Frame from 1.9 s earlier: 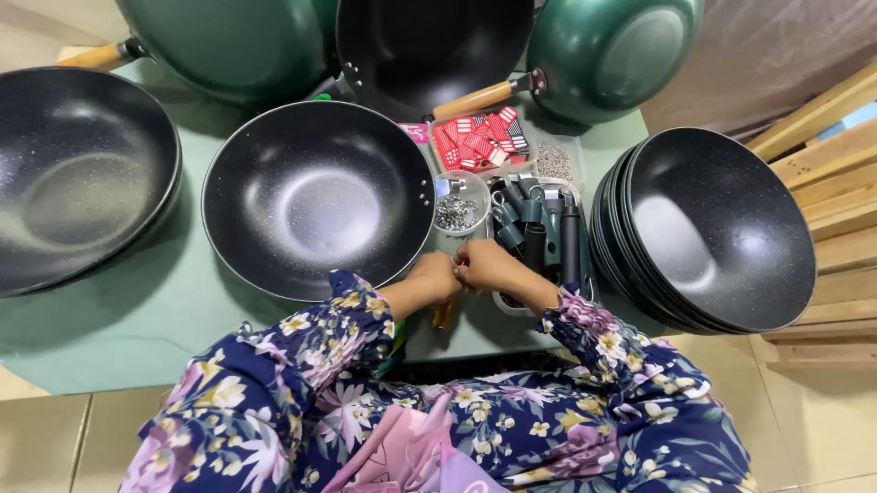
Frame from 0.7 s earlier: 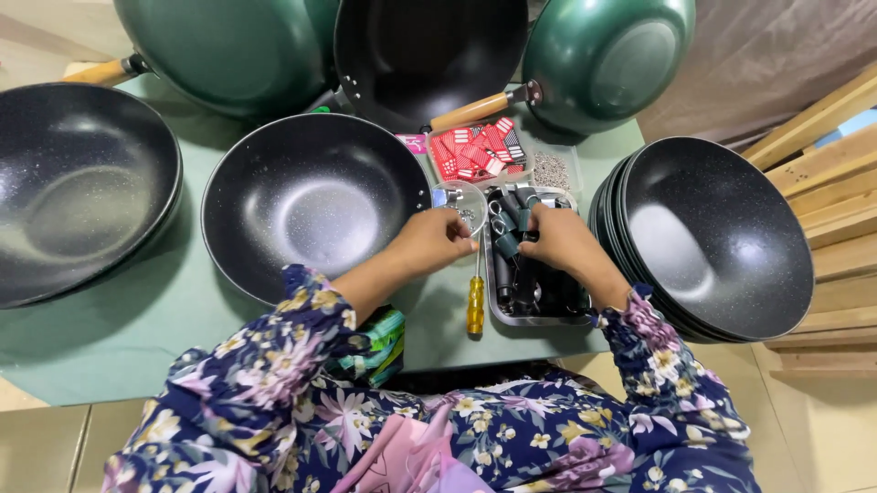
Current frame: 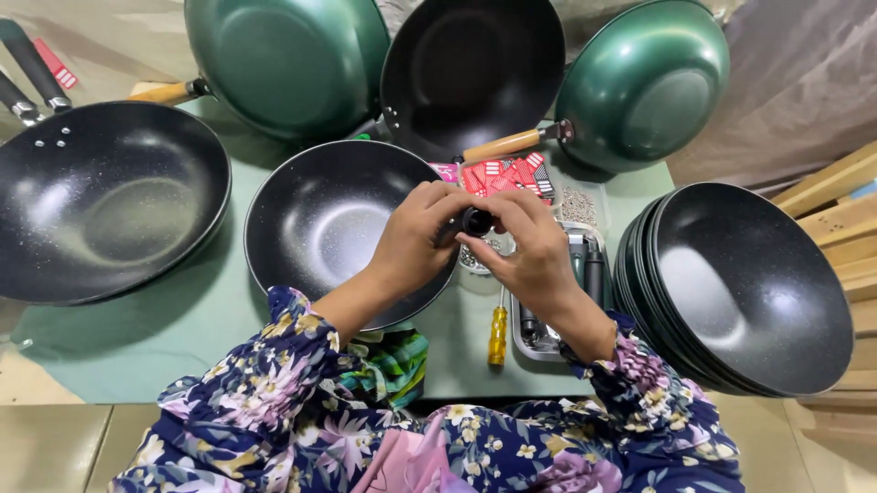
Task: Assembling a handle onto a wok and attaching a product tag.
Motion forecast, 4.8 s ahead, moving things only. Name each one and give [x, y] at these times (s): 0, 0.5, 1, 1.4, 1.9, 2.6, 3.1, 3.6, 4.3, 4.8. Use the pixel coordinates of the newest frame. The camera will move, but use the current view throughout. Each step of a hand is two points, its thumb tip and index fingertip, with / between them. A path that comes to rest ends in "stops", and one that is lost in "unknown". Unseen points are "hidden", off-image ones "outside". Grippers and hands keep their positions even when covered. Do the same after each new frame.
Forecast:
black cylindrical wok handle: [473, 220] [464, 205] [432, 190] [445, 196] [460, 220] [455, 175] [452, 180] [457, 185] [439, 214] [457, 195]
left hand: [470, 231]/[485, 202] [449, 218]/[457, 187] [437, 188]/[417, 159] [458, 210]/[447, 181] [470, 234]/[473, 206] [429, 192]/[417, 167] [420, 175]/[410, 197] [430, 186]/[417, 179] [434, 237]/[433, 227] [435, 213]/[424, 191]
right hand: [460, 233]/[473, 198] [456, 215]/[475, 184] [452, 234]/[451, 202] [426, 230]/[430, 204] [441, 221]/[451, 182] [486, 186]/[501, 156] [492, 183]/[495, 164] [484, 189]/[494, 185] [426, 229]/[447, 201] [480, 201]/[493, 173]

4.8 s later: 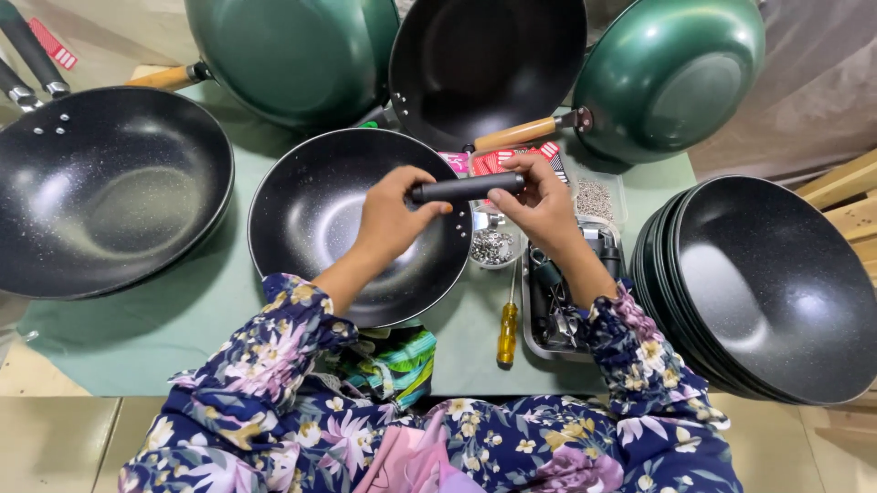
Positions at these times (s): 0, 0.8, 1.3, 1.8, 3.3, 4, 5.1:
black cylindrical wok handle: [467, 188] [465, 170] [555, 201] [551, 214] [533, 220] [537, 219] [543, 217]
left hand: [444, 206]/[434, 184] [488, 184]/[465, 167] [497, 243]/[495, 204] [492, 235]/[492, 215] stops
right hand: [492, 194]/[507, 165] [462, 219]/[468, 185] [564, 218]/[560, 194] [560, 229]/[555, 206] [538, 231]/[531, 210] [546, 233]/[539, 210] [550, 231]/[542, 209]

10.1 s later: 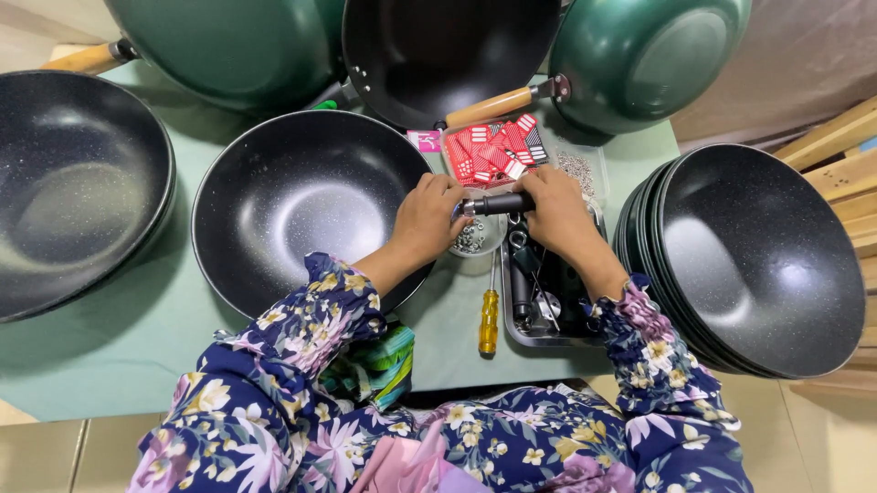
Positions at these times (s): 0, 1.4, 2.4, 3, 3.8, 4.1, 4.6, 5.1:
right hand: [530, 217]/[519, 192] [529, 217]/[518, 191] [516, 219]/[503, 194] [512, 219]/[498, 195] [538, 215]/[532, 188] [544, 214]/[539, 185] [535, 218]/[530, 189] [532, 215]/[528, 188]

